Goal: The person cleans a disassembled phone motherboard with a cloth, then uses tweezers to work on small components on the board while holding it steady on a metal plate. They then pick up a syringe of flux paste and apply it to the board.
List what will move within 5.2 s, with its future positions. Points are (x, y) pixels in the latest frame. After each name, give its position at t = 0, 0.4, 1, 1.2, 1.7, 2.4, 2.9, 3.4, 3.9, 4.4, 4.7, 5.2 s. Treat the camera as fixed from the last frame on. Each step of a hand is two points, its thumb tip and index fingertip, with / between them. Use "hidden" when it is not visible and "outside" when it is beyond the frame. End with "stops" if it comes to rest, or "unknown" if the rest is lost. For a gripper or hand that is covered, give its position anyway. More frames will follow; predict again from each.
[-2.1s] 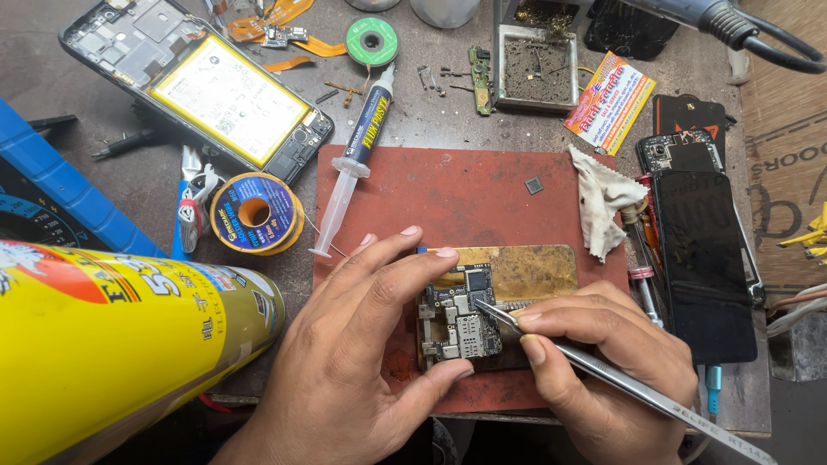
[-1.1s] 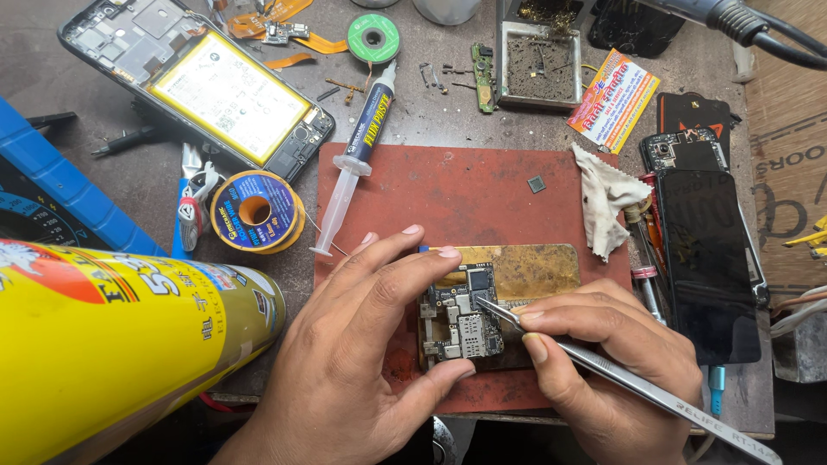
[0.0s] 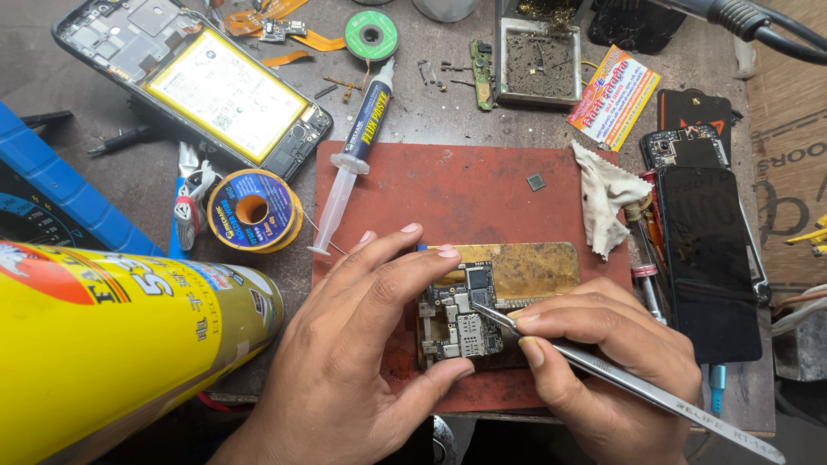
metal tweezers: (620, 378) (620, 377) (613, 370) (618, 375) (640, 381) (633, 379) (642, 364) (600, 376) (580, 395) (567, 388) (562, 385) (560, 384)
left hand: (461, 372)/(449, 255) (461, 372)/(450, 259) (460, 372)/(449, 259) (460, 372)/(449, 258) (459, 371)/(448, 258) (461, 372)/(449, 257) (461, 380)/(449, 265) (473, 386)/(451, 266) (478, 383)/(454, 272) (480, 380)/(455, 271) unknown
right hand: (530, 336)/(534, 315) (530, 335)/(533, 311) (526, 332)/(532, 305) (529, 335)/(532, 311) (539, 333)/(544, 318) (536, 335)/(542, 318) (582, 329)/(593, 318) (570, 368)/(592, 342) (608, 411)/(594, 391) (591, 420)/(573, 382) (594, 422)/(575, 376) (594, 416)/(578, 377)

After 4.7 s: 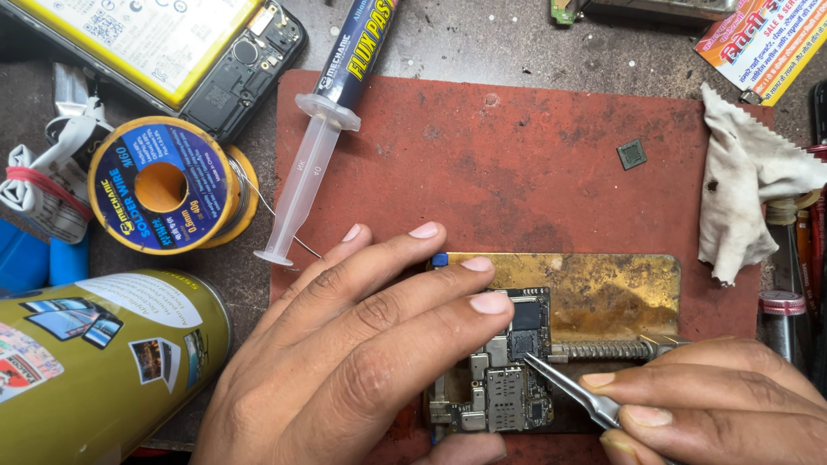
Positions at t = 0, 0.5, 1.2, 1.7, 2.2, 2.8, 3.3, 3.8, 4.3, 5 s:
metal tweezers: (602, 409) (599, 407) (598, 406) (597, 406) (597, 407) (629, 398) (614, 402) stops
right hand: (638, 460)/(624, 407) (638, 450)/(626, 406) (645, 456)/(623, 410) (636, 446)/(624, 401) (636, 452)/(627, 403) (633, 431)/(636, 394) (608, 428)/(643, 397) (607, 436)/(638, 394) (598, 424)/(636, 391) (604, 410)/(644, 392)

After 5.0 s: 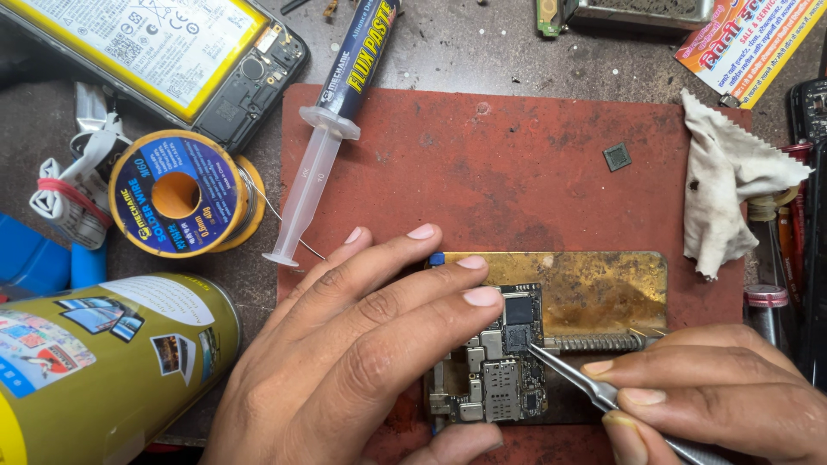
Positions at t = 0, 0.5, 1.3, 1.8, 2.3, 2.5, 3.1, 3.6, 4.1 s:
metal tweezers: (610, 398) (622, 392) (622, 391) (617, 391) (615, 392) (612, 392) (602, 400) (633, 393) (652, 384)
right hand: (603, 406)/(640, 386) (596, 391)/(641, 367) (594, 387)/(634, 363) (590, 389)/(625, 367) (588, 390)/(619, 365) (582, 392)/(613, 368) (580, 401)/(605, 370) (612, 391)/(655, 367) (629, 391)/(693, 367)

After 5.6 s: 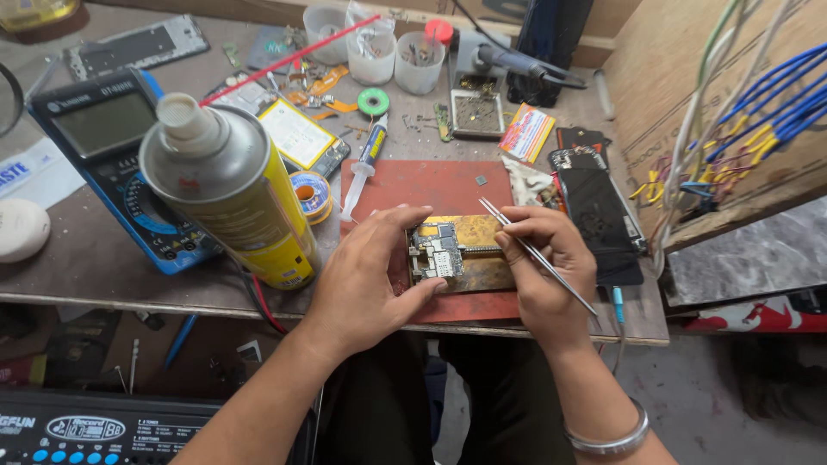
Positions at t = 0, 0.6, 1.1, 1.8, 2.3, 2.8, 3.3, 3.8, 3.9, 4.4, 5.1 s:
metal tweezers: (538, 256) (577, 240) (582, 244) (565, 281) (571, 297) (564, 297) (563, 297) (554, 298) stops
left hand: (439, 281)/(424, 207) (451, 298)/(430, 205) (440, 297)/(419, 206) (446, 320)/(424, 217) (445, 310)/(422, 222) (447, 311)/(422, 214) (447, 310)/(422, 212) (447, 313)/(423, 220) (448, 313)/(424, 223) stops
right hand: (503, 238)/(511, 229) (536, 224)/(538, 217) (539, 227)/(542, 220) (513, 267)/(524, 248) (516, 282)/(530, 263) (514, 286)/(524, 275) (510, 284)/(520, 273) (490, 286)/(501, 275) (489, 287)/(501, 276) (488, 285)/(500, 271) (493, 283)/(507, 271)

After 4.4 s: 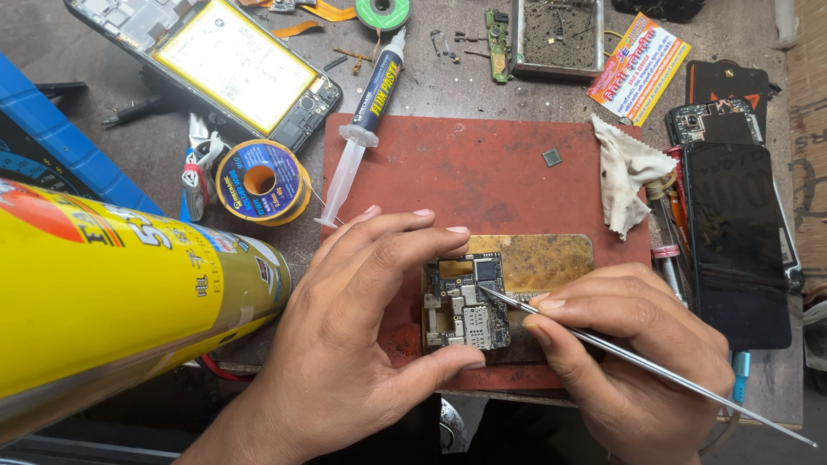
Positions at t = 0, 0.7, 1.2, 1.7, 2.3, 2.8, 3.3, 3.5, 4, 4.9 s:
metal tweezers: (633, 358) (638, 359) (645, 361) (660, 313) (681, 250) (588, 155) (601, 147) (621, 186) (631, 289) (579, 362)
small square IC chip: (552, 158) (552, 158) (552, 158) (552, 158) (552, 158) (540, 143) (548, 148) (548, 174) (547, 261) (492, 341)
phone motherboard clamped in brass holder: (491, 298) (492, 299) (490, 299) (489, 298) (491, 279) (490, 273) (492, 279) (491, 293) stops
left hand: (473, 360)/(457, 236) (474, 361)/(457, 237) (474, 360)/(451, 235) (468, 343)/(449, 214) (471, 290)/(454, 187) (473, 291)/(461, 186) (469, 292)/(453, 188) (466, 288)/(452, 221) (443, 295)/(434, 289) (477, 362)/(467, 337)
right hand: (536, 315)/(557, 301) (542, 310)/(566, 299) (555, 308)/(580, 301) (600, 276)/(621, 256) (637, 208)/(615, 189) (570, 141)/(562, 136) (566, 140)/(569, 132) (563, 172)/(582, 164) (560, 257)/(599, 261) (511, 354)/(560, 376)

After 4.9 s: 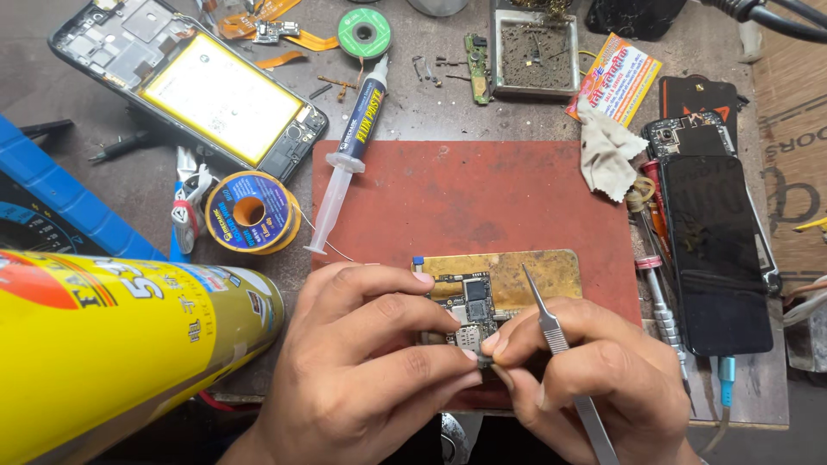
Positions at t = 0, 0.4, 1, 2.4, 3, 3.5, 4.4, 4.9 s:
metal tweezers: (571, 375) (594, 361) (561, 351) (567, 368) (544, 381) (551, 382) (555, 375) (557, 369)
small square IC chip: (485, 362) (495, 351) (466, 343) (444, 344) (451, 348) (460, 347) (470, 352) (470, 347)
left hand: (472, 380)/(460, 356) (467, 365)/(464, 328) (451, 351)/(454, 315) (431, 354)/(429, 317) (433, 354)/(432, 320) (440, 354)/(438, 321) (451, 350)/(451, 327) (444, 350)/(445, 329)
right hand: (505, 369)/(554, 390) (515, 345)/(558, 359) (487, 333)/(524, 330) (485, 340)/(528, 340) (468, 353)/(501, 363) (475, 353)/(508, 362) (478, 348)/(515, 355) (488, 339)/(514, 342)

